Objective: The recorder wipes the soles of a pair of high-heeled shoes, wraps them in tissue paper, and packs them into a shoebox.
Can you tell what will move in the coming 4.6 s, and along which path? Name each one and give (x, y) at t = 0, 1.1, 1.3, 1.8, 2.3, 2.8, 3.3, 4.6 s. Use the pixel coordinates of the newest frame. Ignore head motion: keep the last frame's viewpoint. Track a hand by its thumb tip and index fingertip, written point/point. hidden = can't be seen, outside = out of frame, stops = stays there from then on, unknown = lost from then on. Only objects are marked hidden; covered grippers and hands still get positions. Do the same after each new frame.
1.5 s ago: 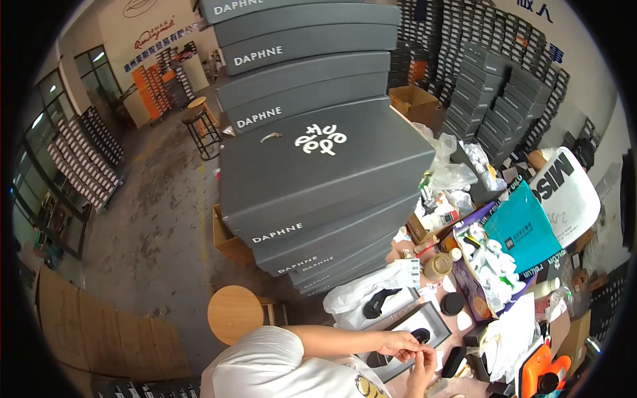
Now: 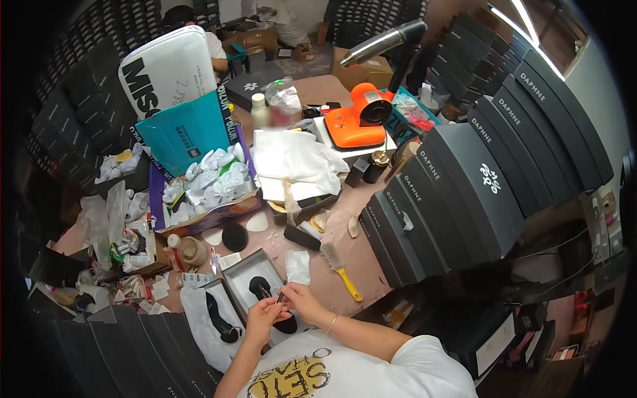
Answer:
black high-heeled sandal: (272, 303) (279, 316) (278, 304) (276, 306) (274, 307) (273, 307) (273, 301) (272, 311)
left hand: (277, 304)/(280, 300) (280, 293)/(284, 287) (276, 297)/(281, 286) (277, 289)/(280, 282) (270, 308)/(275, 303) (274, 311)/(277, 303) (274, 299)/(274, 288) (265, 314)/(263, 293)
right hand: (283, 288)/(280, 295) (284, 301)/(283, 295) (280, 301)/(279, 296) (278, 288)/(277, 285) (275, 306)/(274, 304) (278, 302)/(277, 306) (281, 284)/(278, 290) (272, 307)/(264, 303)

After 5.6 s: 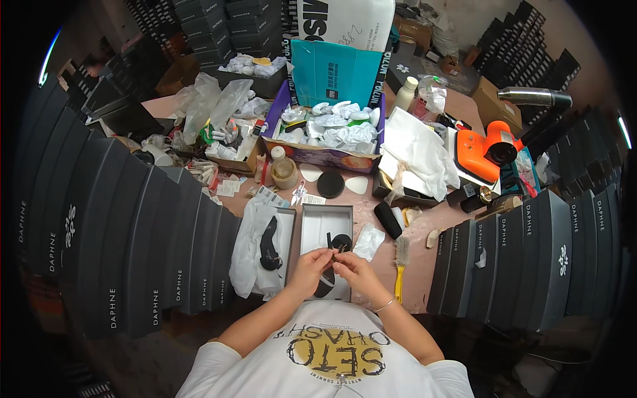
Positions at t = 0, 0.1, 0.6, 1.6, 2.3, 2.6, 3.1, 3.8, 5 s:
black high-heeled sandal: (269, 244) (269, 244) (269, 244) (269, 244) (269, 244) (269, 244) (269, 244) (269, 246) (287, 263)
white tissue shoe bag: (252, 246) (252, 246) (252, 246) (252, 246) (252, 246) (252, 246) (252, 246) (252, 246) (279, 230)
left hand: (328, 253)/(336, 250) (325, 248)/(335, 250) (337, 256)/(342, 252) (343, 263)/(345, 257) (339, 265)/(340, 257) (336, 270)/(339, 263) (335, 264)/(340, 252) (262, 249)/(259, 244) (275, 273)/(284, 257)
right hand: (336, 265)/(334, 258) (338, 266)/(336, 259) (349, 260)/(348, 252) (351, 262)/(350, 262) (346, 256)/(344, 258) (342, 261)/(340, 260) (359, 252)/(354, 242) (341, 264)/(343, 254) (318, 267)/(305, 240)

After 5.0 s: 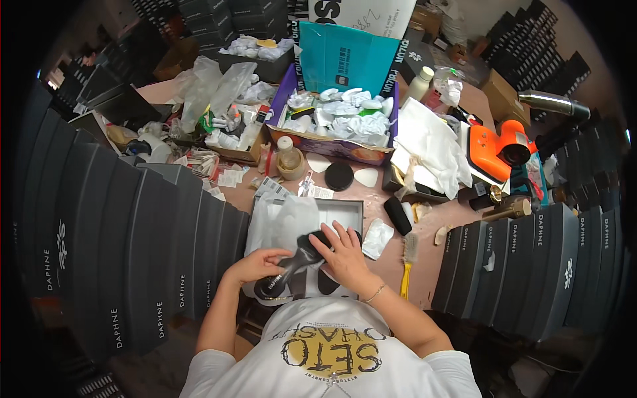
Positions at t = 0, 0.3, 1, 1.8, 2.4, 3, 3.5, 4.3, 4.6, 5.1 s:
black high-heeled sandal: (296, 263) (295, 249) (316, 235) (342, 248) (306, 270) (299, 292) (299, 266) (320, 302) (311, 310) (326, 287)
white tissue shoe bag: (287, 227) (301, 248) (276, 243) stops
small white wiping cloth: (377, 239) (377, 239) (377, 239) (376, 237) (331, 265) hidden hidden (379, 238) stops
left hand: (282, 272)/(292, 256) (272, 240)/(279, 240) (314, 232)/(316, 225) (320, 225)/(348, 230) (311, 241)/(333, 245) (306, 257)/(326, 257) (303, 246)/(326, 248) (334, 292)/(335, 300) (336, 296)/(336, 303) (291, 269)/(318, 256)
right hand: (328, 266)/(315, 240) (325, 270)/(319, 259) (375, 234)/(373, 226) (387, 242)/(383, 228) (337, 289)/(323, 269) (309, 320)/(298, 308) (330, 301)/(316, 285) (364, 244)/(335, 266) (340, 287)/(335, 267) (352, 284)/(349, 282)

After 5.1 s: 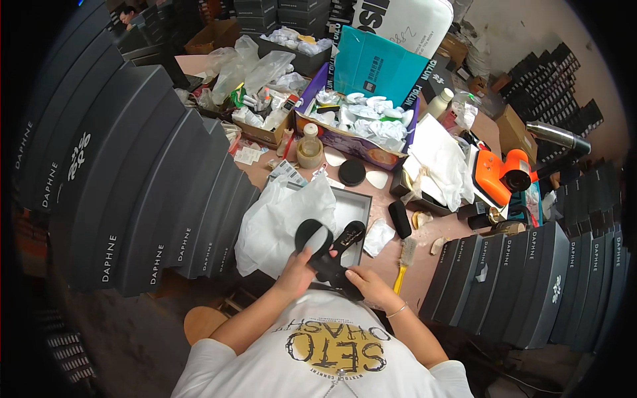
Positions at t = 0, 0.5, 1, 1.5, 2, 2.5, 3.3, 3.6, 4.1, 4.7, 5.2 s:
black high-heeled sandal: (328, 265) (331, 257) (374, 261) (322, 231) (326, 215) (337, 230) (352, 276) (347, 271) (345, 257) (362, 231) (365, 214)
white tissue shoe bag: (283, 225) (283, 225) (278, 217) (282, 209) (293, 210) (298, 204) (314, 196) (315, 192) (323, 191) (358, 224) (372, 242)
left hand: (298, 241)/(324, 237) (313, 233)/(335, 243) (331, 209)/(331, 201) (270, 168)/(271, 154) (298, 248)/(289, 229) (288, 231)/(291, 227) (322, 224)/(328, 209) (274, 226)/(285, 210) (321, 216)/(329, 205) (359, 292)/(382, 283) (333, 258)/(331, 229)
right hand: (349, 272)/(346, 271) (338, 292)/(344, 261) (370, 296)/(381, 260) (334, 266)/(329, 228) (328, 227)/(323, 204) (343, 248)/(337, 220) (371, 307)/(355, 271) (346, 273)/(341, 248) (371, 266)/(343, 252) (367, 249)/(369, 227) (349, 242)/(362, 218)

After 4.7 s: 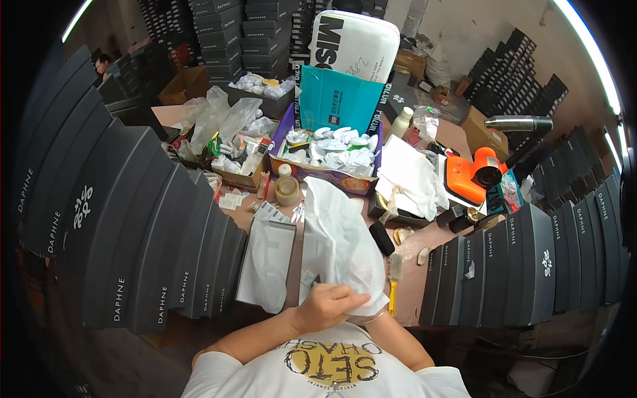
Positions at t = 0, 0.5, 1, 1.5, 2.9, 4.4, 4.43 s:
black high-heeled sandal: (343, 254) (344, 238) (286, 218) (406, 298) (312, 281) hidden hidden
black high-heeled sandal: (326, 281) (326, 281) (326, 281) (326, 281) (270, 263) (296, 292) (295, 291)
white tissue shoe bag: (340, 249) (357, 262) (310, 234) (401, 293) (314, 281) (317, 268) (317, 268)
left hand: (349, 308)/(368, 296) (321, 282)/(316, 257) (290, 229)/(290, 221) (363, 312)/(379, 289) (266, 244)/(288, 249) (274, 278)/(296, 276) (281, 278)/(300, 278)
right hand: (350, 269)/(349, 249) (333, 265)/(341, 242) (346, 305)/(338, 284) (409, 301)/(399, 291) (322, 286)/(329, 280) (329, 322)/(327, 291) (326, 329)/(322, 298)

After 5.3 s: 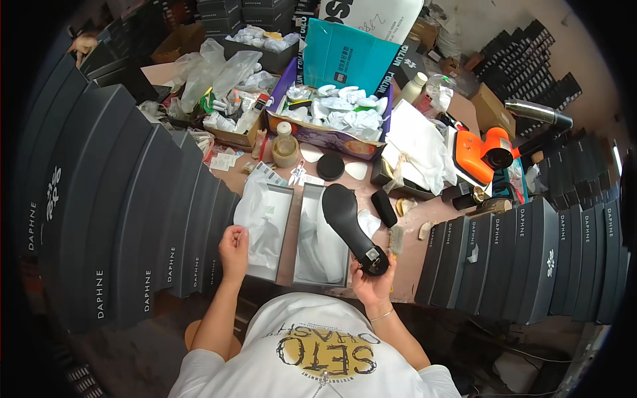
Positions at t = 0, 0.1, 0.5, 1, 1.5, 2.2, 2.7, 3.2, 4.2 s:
black high-heeled sandal: (353, 231) (353, 229) (311, 259) (303, 255) (317, 250) (343, 236) (237, 230) (363, 230) hidden
white tissue shoe bag: (259, 221) (266, 226) (267, 227) (262, 237) (275, 231) (345, 239) (267, 245) (358, 241) hidden
gray shoebox lid: (263, 231) (263, 231) (263, 231) (263, 231) (263, 231) (263, 231) (263, 231) (263, 231) (334, 234)
left hand: (246, 232)/(247, 233) (250, 224)/(254, 224) (268, 254)/(267, 252) (264, 251)/(254, 230) (298, 252)/(299, 241) (358, 312)/(371, 290) (243, 249)/(233, 222) (348, 248)/(347, 237) (299, 267)/(308, 264)
right hand: (393, 253)/(365, 246) (393, 250)/(364, 245) (353, 248)/(336, 256) (343, 241)/(320, 253) (355, 241)/(330, 245) (342, 250)/(343, 228) (311, 290)/(302, 281) (349, 242)/(354, 226) (353, 249)/(362, 230)

